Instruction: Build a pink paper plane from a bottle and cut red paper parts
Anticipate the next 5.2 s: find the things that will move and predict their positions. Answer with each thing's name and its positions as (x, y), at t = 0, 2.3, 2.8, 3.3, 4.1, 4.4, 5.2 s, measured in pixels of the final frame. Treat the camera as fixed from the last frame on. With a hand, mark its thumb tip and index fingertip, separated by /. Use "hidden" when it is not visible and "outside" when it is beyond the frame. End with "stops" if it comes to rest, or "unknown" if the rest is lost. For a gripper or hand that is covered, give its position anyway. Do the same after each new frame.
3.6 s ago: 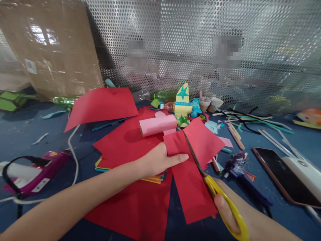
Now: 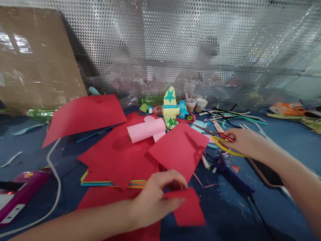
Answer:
red paper strip: (185, 204) (194, 197) stops
yellow-handled scissors: (217, 140) (204, 134) stops
left hand: (188, 193)/(186, 194) (183, 170)/(191, 180) stops
right hand: (217, 139)/(223, 142) (256, 164)/(246, 157) (259, 166)/(244, 159) (269, 163)/(261, 163) (270, 165)/(258, 164) (267, 164)/(257, 165) unknown

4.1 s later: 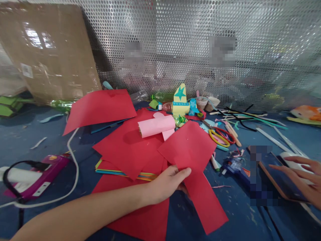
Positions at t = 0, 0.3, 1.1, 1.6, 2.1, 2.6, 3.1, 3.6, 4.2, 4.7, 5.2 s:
red paper strip: (202, 195) (201, 195) (201, 194) (193, 169) (195, 157) (196, 153) (192, 161) (182, 182) (197, 183) (199, 186) (199, 186)
left hand: (193, 168)/(200, 179) (194, 168)/(200, 178) (193, 168)/(199, 178) (188, 158)/(197, 169) (182, 149)/(181, 146) (183, 150)/(179, 137) (175, 147)/(171, 134) (180, 151)/(177, 144) (190, 169)/(197, 163) (193, 211)/(204, 179) (195, 210)/(204, 179)

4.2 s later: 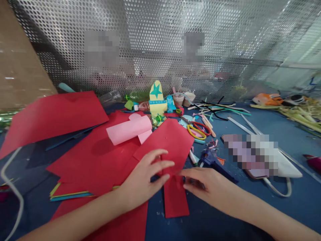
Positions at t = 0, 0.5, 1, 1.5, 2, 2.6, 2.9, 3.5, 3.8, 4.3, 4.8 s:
red paper strip: (174, 187) (178, 188) (178, 188) (178, 188) (186, 209) stops
white marker with green end: (193, 158) (193, 158) (193, 158) (197, 155) (192, 167) (195, 168) (194, 168) (196, 173) (196, 174) stops
left hand: (167, 174)/(174, 165) (174, 217)/(183, 179) (175, 216)/(183, 180) (175, 214)/(181, 176) (181, 240)/(185, 191) (183, 240)/(187, 199) (184, 240)/(187, 200) (184, 238)/(187, 201) (184, 237)/(187, 200) stops
right hand: (186, 183)/(180, 180) (218, 167)/(216, 159) (186, 143)/(184, 144) (192, 146)/(190, 139) (181, 165)/(177, 158) (180, 162)/(189, 167) (181, 164)/(186, 167) (179, 166)/(189, 173) (179, 168)/(189, 174) (178, 170)/(187, 176) (178, 171)/(187, 176)

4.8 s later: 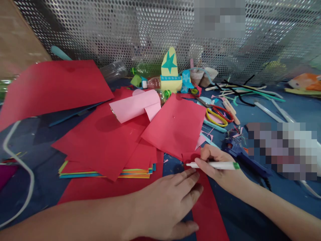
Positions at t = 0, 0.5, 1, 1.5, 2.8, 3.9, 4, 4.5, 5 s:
red paper strip: (204, 201) (204, 201) (204, 201) (204, 201) (204, 201) (204, 201) (204, 201) (204, 198) (200, 209)
white marker with green end: (213, 165) (212, 165) (213, 161) (220, 159) (224, 165) (213, 166) (212, 166) (243, 150) (249, 151)
left hand: (203, 229)/(204, 188) (203, 229)/(203, 188) (202, 230)/(203, 188) (202, 229)/(203, 188) (203, 226)/(203, 187) (203, 226)/(204, 188) (203, 225)/(203, 188) (203, 223)/(205, 190) (206, 201)/(209, 198)
right hand: (195, 159)/(207, 167) (194, 159)/(205, 166) (196, 154)/(206, 162) (203, 151)/(216, 160) (207, 156)/(213, 160) (196, 161)/(204, 166) (196, 161)/(206, 166) (234, 135)/(226, 142) (238, 136)/(231, 142)

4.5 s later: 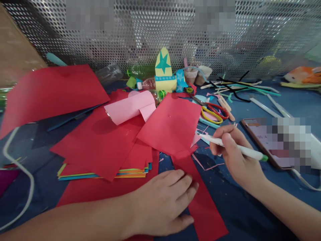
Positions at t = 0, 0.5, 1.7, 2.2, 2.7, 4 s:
red paper strip: (198, 195) (194, 205) (199, 195) stops
white marker with green end: (233, 147) (239, 147) (208, 157) (208, 162) (203, 162) (200, 163)
left hand: (197, 219)/(199, 187) (199, 197)/(204, 195) (199, 192)/(192, 178) (201, 205)/(196, 181) stops
right hand: (223, 132)/(217, 139) (226, 133)/(221, 139) (198, 153)/(196, 149) (197, 156)/(200, 158) (191, 159)/(197, 164) (188, 159)/(192, 165)

